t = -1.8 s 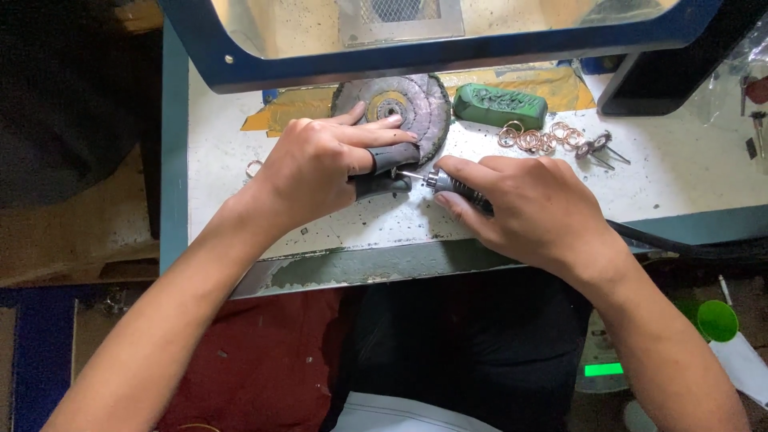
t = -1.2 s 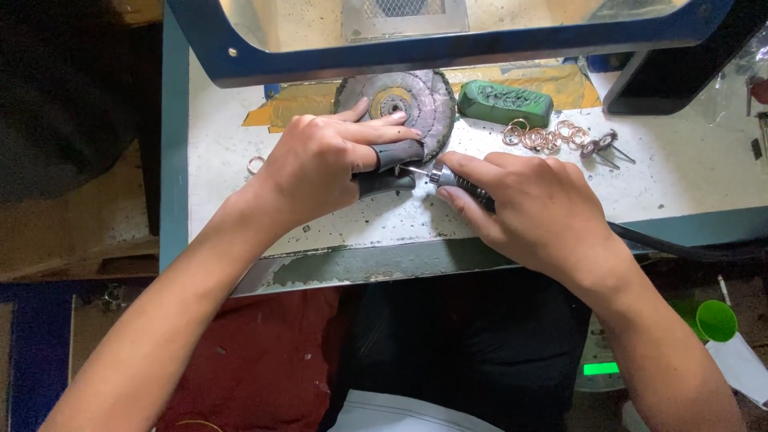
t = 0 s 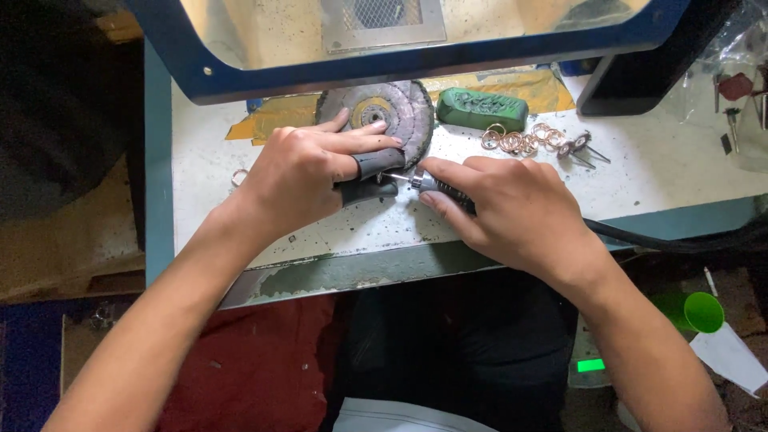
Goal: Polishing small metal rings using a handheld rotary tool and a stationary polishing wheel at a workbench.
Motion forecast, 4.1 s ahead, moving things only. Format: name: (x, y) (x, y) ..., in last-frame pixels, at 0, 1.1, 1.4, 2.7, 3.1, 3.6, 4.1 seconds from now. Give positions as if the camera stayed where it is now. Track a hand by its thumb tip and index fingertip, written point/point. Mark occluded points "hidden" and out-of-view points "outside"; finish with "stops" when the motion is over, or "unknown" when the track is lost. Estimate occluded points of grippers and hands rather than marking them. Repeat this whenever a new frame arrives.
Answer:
handheld rotary tool: (446, 190) (448, 191) (445, 189) (554, 162) (489, 132) (449, 152) (403, 136)
small metal ring: (380, 178) (381, 178) (381, 177) (291, 187) (279, 188) hidden hidden
left hand: (366, 172)/(374, 180) (356, 168)/(366, 186) (363, 168)/(384, 175) (310, 203)/(303, 179) (276, 204)/(255, 202) (293, 219)/(310, 200) (342, 190)/(360, 192)
right hand: (428, 199)/(425, 161) (431, 202)/(426, 164) (428, 198)/(425, 160) (524, 178)/(538, 125) (484, 154)/(494, 102) (424, 181)/(428, 133) (380, 169)/(379, 121)

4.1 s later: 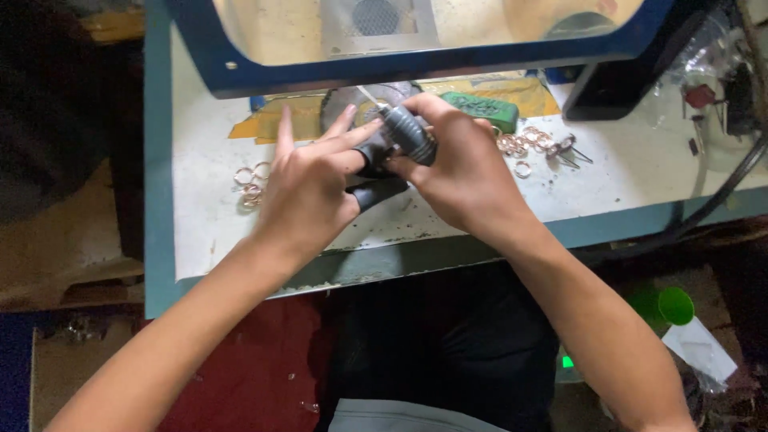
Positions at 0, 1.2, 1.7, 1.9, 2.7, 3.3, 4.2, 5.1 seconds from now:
handheld rotary tool: (409, 134) (527, 143) (527, 142) (536, 138) (446, 189) stops
left hand: (347, 187)/(366, 188) (352, 182)/(375, 196) (345, 178)/(354, 210) (347, 178)/(358, 207) (367, 169)/(397, 173) (370, 166)/(400, 168) (346, 166)/(387, 178) (368, 166)/(397, 170)
right hand: (387, 166)/(386, 120) (516, 149)/(530, 115) (520, 146)/(532, 112) (525, 143)/(539, 109) (432, 202)/(437, 166) (434, 203)/(433, 167) (435, 196)/(431, 160) (433, 201)/(428, 162)

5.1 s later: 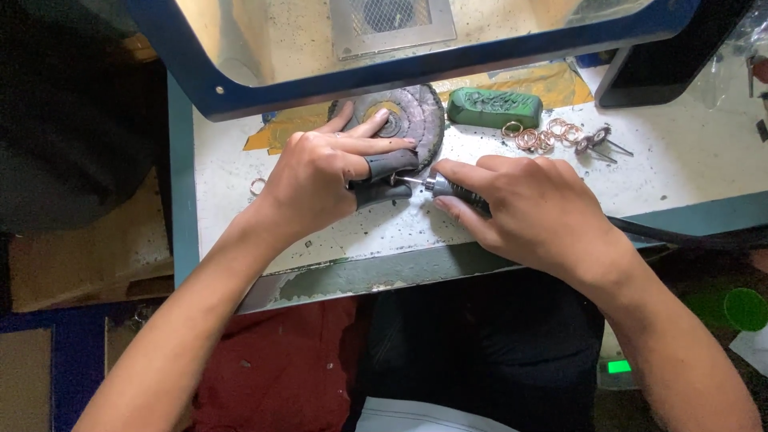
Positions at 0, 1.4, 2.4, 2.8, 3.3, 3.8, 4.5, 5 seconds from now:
handheld rotary tool: (457, 192) (460, 195) (459, 191) (463, 202) (597, 180) (574, 143) (519, 143) (432, 130)
small metal ring: (394, 180) (394, 180) (394, 179) (395, 182) (393, 184) (277, 183) hidden hidden
small metal ring: hidden hidden hidden (546, 168) (546, 168) (546, 168) (460, 165) (407, 163)
left hand: (375, 171)/(403, 174) (387, 176)/(402, 175) (392, 177)/(400, 178) (358, 177)/(407, 170) (341, 175)/(368, 210) (301, 210)/(287, 164) (332, 208)/(327, 179) (404, 188)/(391, 165)
right hand: (442, 206)/(438, 163) (442, 207)/(436, 164) (443, 204)/(442, 162) (451, 215)/(449, 171) (566, 186)/(581, 139) (549, 153)/(564, 105) (491, 157)/(506, 119) (405, 164)/(407, 123)

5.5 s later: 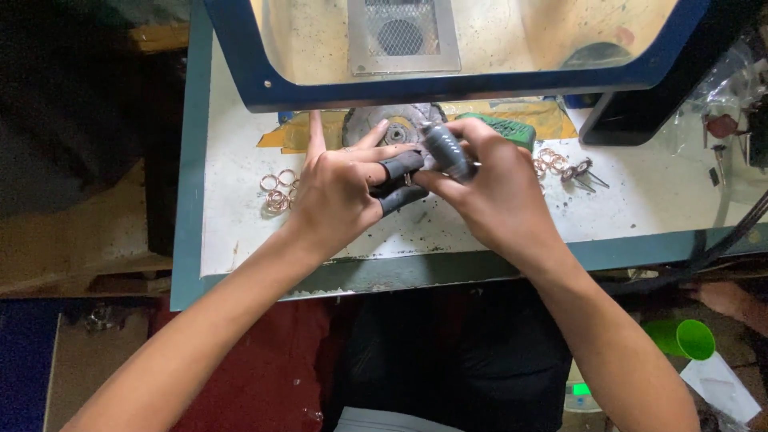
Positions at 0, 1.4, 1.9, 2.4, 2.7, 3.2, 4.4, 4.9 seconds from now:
handheld rotary tool: (448, 152) (486, 214) (460, 203) stops
left hand: (391, 191)/(399, 195) (396, 186)/(407, 188) (399, 184)/(416, 180) (392, 178)/(412, 182) (389, 177)/(411, 184) (401, 182)/(399, 189) (404, 182)/(408, 182) (402, 184)/(407, 183)
right hand: (413, 181)/(432, 139) (468, 221)/(463, 176) (444, 212)/(449, 174) stops

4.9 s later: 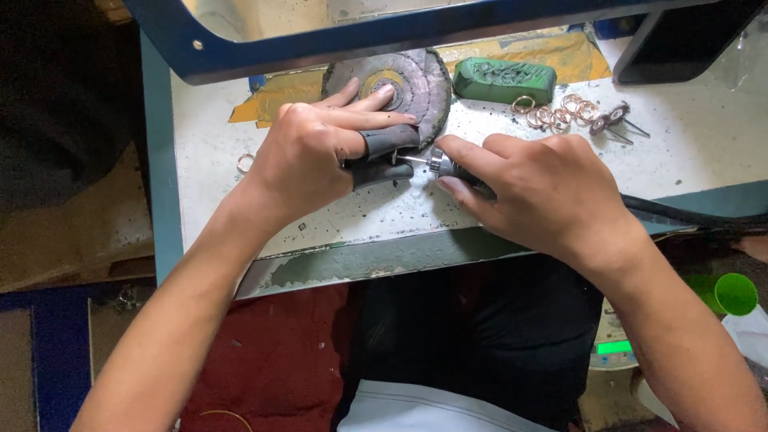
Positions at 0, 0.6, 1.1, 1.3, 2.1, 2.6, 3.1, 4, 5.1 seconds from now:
handheld rotary tool: (461, 170) (463, 169) (461, 175) (462, 173) (620, 135) (563, 144) (435, 124) (512, 151) (530, 164)
small metal ring: hidden hidden hidden hidden (565, 148) hidden hidden (400, 148) (401, 153)
left hand: (392, 154)/(396, 152) (393, 155)/(398, 152) (387, 151)/(397, 150) (383, 149)/(391, 156) (375, 178)/(369, 140) (292, 206)/(289, 146) (336, 175)/(363, 173) (354, 164)/(354, 196) (355, 149)/(386, 157)
right hand: (446, 185)/(449, 141) (448, 184)/(447, 137) (446, 186)/(449, 140) (448, 187)/(454, 142) (581, 150)/(603, 95) (552, 152)/(562, 107) (416, 140)/(423, 112) (497, 152)/(511, 126) (507, 169)/(507, 120)

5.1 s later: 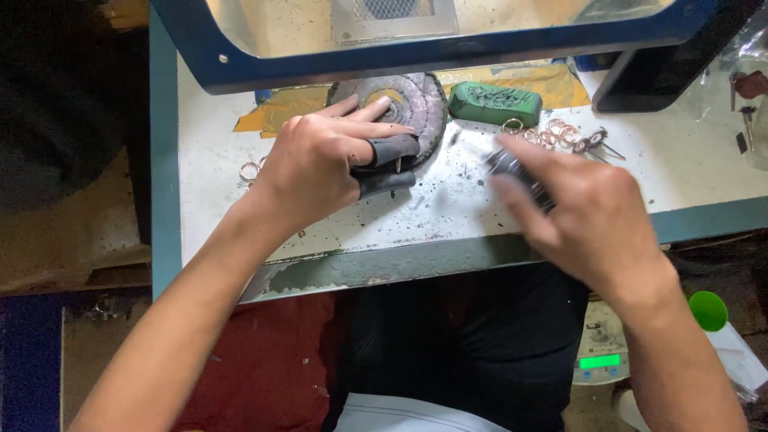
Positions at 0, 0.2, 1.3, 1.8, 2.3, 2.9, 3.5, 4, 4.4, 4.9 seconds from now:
handheld rotary tool: (520, 178) (480, 193) (458, 188) stops
left hand: (355, 160)/(385, 168) (374, 160)/(394, 161) (357, 157)/(367, 183) (374, 155)/(383, 177) (388, 166)/(393, 166) (368, 156)/(396, 163) (371, 157)/(393, 169) (359, 155)/(384, 172) (350, 154)/(385, 170) (377, 159)/(390, 165)
right hand: (498, 181)/(499, 138) (457, 207)/(460, 156) (448, 201)/(448, 158) (447, 194)/(447, 153) (444, 195)/(446, 155) (445, 194)/(446, 154) (448, 195)/(446, 158) stops

